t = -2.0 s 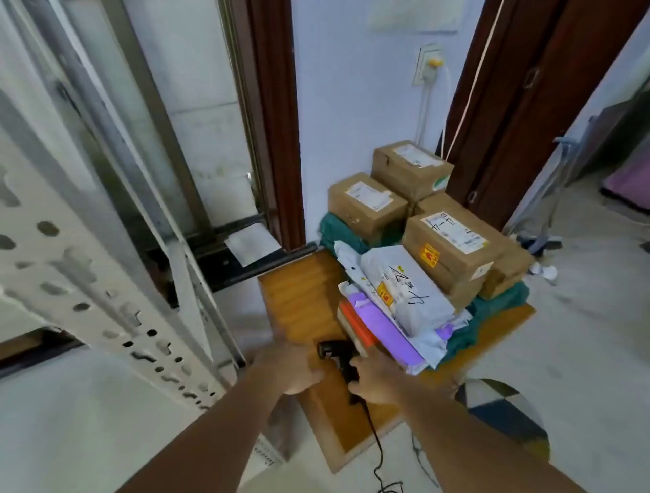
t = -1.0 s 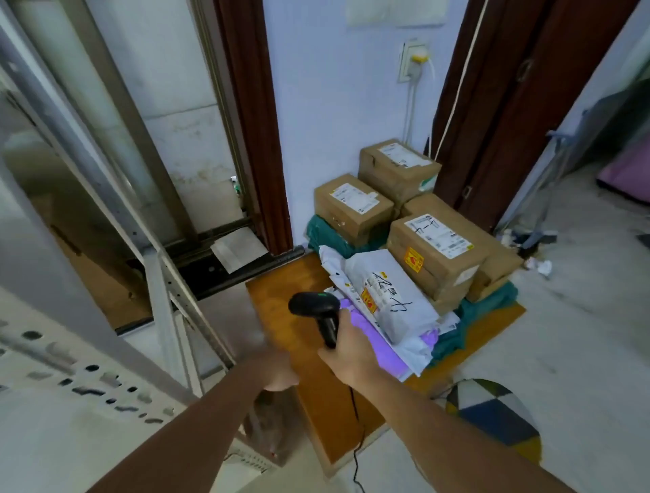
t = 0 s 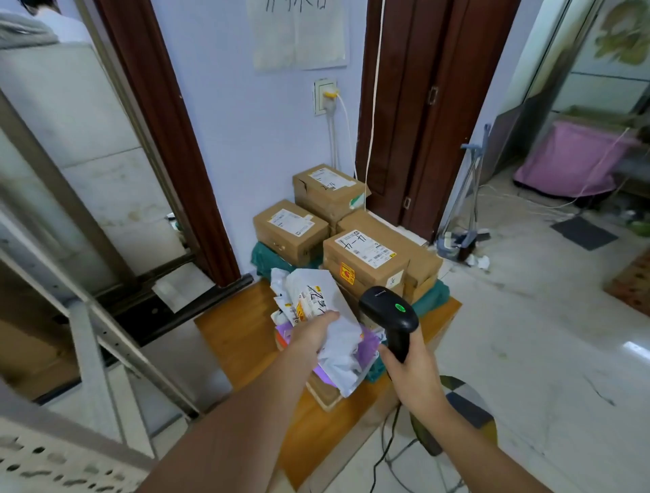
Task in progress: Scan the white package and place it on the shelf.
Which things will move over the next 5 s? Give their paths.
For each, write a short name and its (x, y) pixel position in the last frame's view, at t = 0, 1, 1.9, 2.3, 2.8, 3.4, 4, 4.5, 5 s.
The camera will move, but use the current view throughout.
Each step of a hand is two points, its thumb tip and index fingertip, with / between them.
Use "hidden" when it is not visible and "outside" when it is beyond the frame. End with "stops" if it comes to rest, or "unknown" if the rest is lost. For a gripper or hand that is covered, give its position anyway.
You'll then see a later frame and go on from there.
black barcode scanner: (392, 316) (397, 265) (494, 256) (492, 227) (389, 246) (393, 223) (401, 214) (320, 239) (299, 261)
white rectangular package: (325, 313) (290, 298) (355, 295) (337, 284) (284, 238) (260, 252) (281, 286) (247, 217) (252, 209)
left hand: (345, 312)/(323, 323) (237, 337)/(240, 277) (340, 338)/(278, 250) (300, 352)/(274, 287) (312, 268)/(313, 283) (345, 288)/(306, 287) (202, 261)/(224, 261) (199, 211)/(193, 204) (204, 208)/(192, 199)
right hand: (379, 348)/(392, 321) (370, 304)/(379, 294) (465, 310)/(464, 294) (447, 272)/(453, 257) (344, 291)/(350, 282) (342, 276)/(347, 237) (362, 285)/(355, 243) (300, 284)/(302, 280) (288, 313)/(289, 327)

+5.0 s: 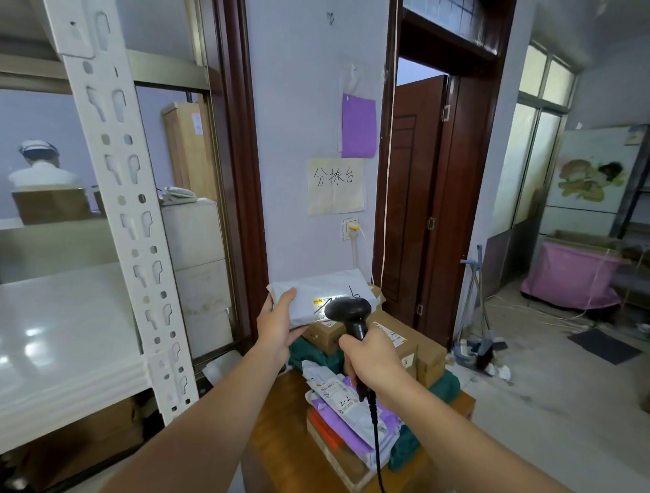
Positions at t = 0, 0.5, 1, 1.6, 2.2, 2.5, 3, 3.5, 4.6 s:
black barcode scanner: (351, 316) (350, 320) (346, 329) (345, 335) (337, 388) outside hidden hidden hidden
white rectangular package: (317, 296) (317, 298) (309, 305) (309, 309) (290, 380) (186, 484) hidden hidden hidden
left hand: (297, 293)/(286, 288) (294, 296)/(286, 292) (288, 302)/(276, 298) (284, 305)/(269, 299) (262, 372)/(251, 366) (142, 486)/(141, 470) unknown
right hand: (345, 344)/(346, 350) (343, 348)/(345, 351) (337, 360)/(338, 369) (333, 367)/(335, 373) (328, 426)/(330, 431) outside unknown

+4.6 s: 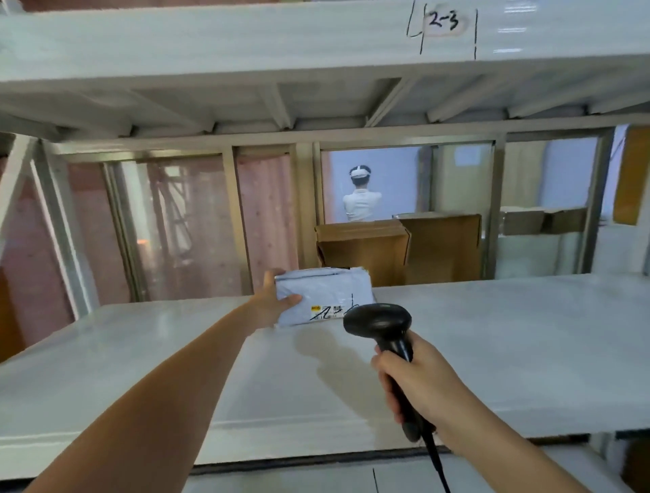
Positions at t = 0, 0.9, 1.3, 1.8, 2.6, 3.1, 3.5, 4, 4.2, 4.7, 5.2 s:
black barcode scanner: (385, 328) (405, 335) (617, 410) hidden hidden outside outside outside outside outside outside
white rectangular package: (324, 295) (323, 287) (342, 286) stops
left hand: (301, 296)/(283, 274) (297, 284)/(282, 260) (357, 298)/(337, 274) outside outside outside outside outside outside outside outside
right hand: (378, 361)/(375, 358) (394, 370)/(393, 366) (598, 463)/(592, 455) unknown

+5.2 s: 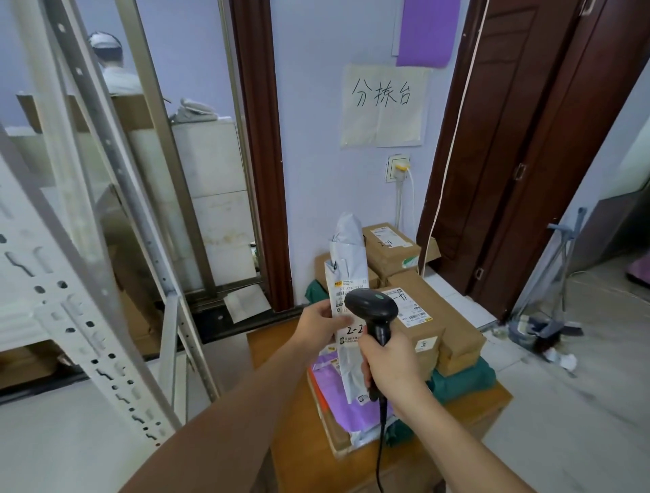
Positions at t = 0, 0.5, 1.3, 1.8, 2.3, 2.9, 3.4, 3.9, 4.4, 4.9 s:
black barcode scanner: (375, 312) (339, 331) outside hidden hidden hidden hidden hidden hidden hidden
long narrow white package: (349, 310) (313, 337) outside hidden hidden hidden hidden outside outside outside
left hand: (349, 323)/(349, 311) (308, 342)/(312, 329) outside/(104, 487) unknown
right hand: (362, 339)/(362, 345) (329, 363)/(330, 360) outside unknown

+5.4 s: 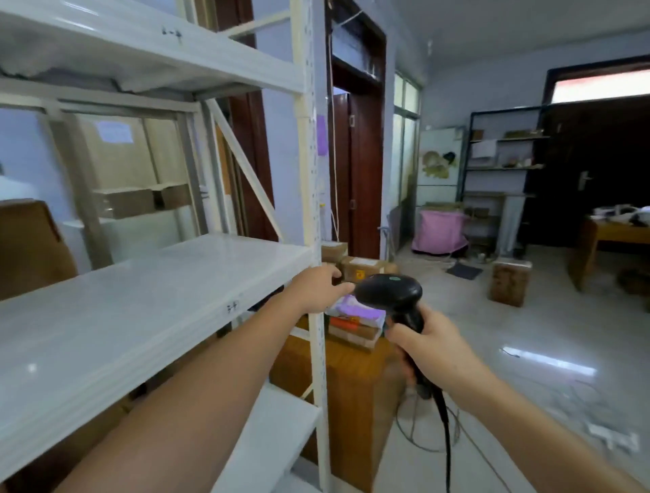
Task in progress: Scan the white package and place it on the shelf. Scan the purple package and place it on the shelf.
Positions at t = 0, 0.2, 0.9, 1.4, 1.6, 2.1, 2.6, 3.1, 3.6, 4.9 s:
black barcode scanner: (395, 300) (476, 297) (427, 278) (397, 273) (395, 271) (382, 265) (374, 262) (374, 264) (377, 266) (414, 310)
purple package: (357, 309) (357, 309) (357, 309) (357, 309) (362, 311) (357, 295) (357, 284) (358, 283) (362, 284) (397, 376)
left hand: (353, 283)/(342, 276) (404, 293)/(388, 287) (386, 298)/(376, 297) (364, 302)/(350, 314) (358, 307)/(346, 323) (354, 293)/(348, 295) (356, 283)/(350, 283) (358, 279)/(352, 281) (360, 284)/(355, 282) (387, 403)/(370, 403)
right hand: (381, 327)/(382, 319) (471, 326)/(466, 319) (428, 291)/(427, 290) (402, 283)/(400, 279) (401, 281)/(400, 276) (386, 274)/(385, 271) (377, 270)/(378, 272) (378, 273)/(376, 273) (381, 275)/(381, 278) (427, 324)/(428, 322)

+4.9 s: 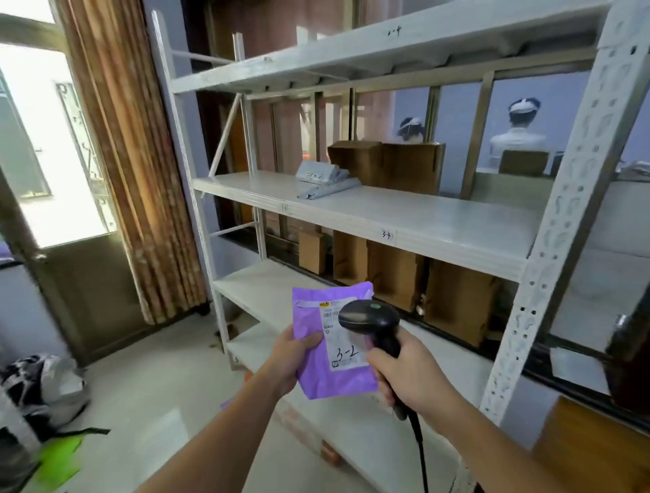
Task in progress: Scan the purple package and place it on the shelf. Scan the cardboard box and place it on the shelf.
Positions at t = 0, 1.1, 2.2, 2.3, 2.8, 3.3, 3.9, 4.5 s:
black barcode scanner: (375, 324) (349, 183) (364, 181) (364, 180) (363, 204) (381, 309) outside outside
purple package: (333, 341) (325, 176) (352, 185) (348, 185) (348, 185) hidden hidden hidden
left hand: (320, 340)/(323, 330) (329, 183)/(330, 176) (354, 185)/(348, 175) (358, 184)/(354, 174) (405, 198)/(414, 195) (473, 275)/(494, 270) (647, 447)/outside outside
right hand: (373, 355)/(370, 350) (343, 198)/(345, 198) (357, 194)/(357, 192) (357, 193)/(358, 191) (353, 217)/(354, 215) (363, 322)/(365, 316) outside outside

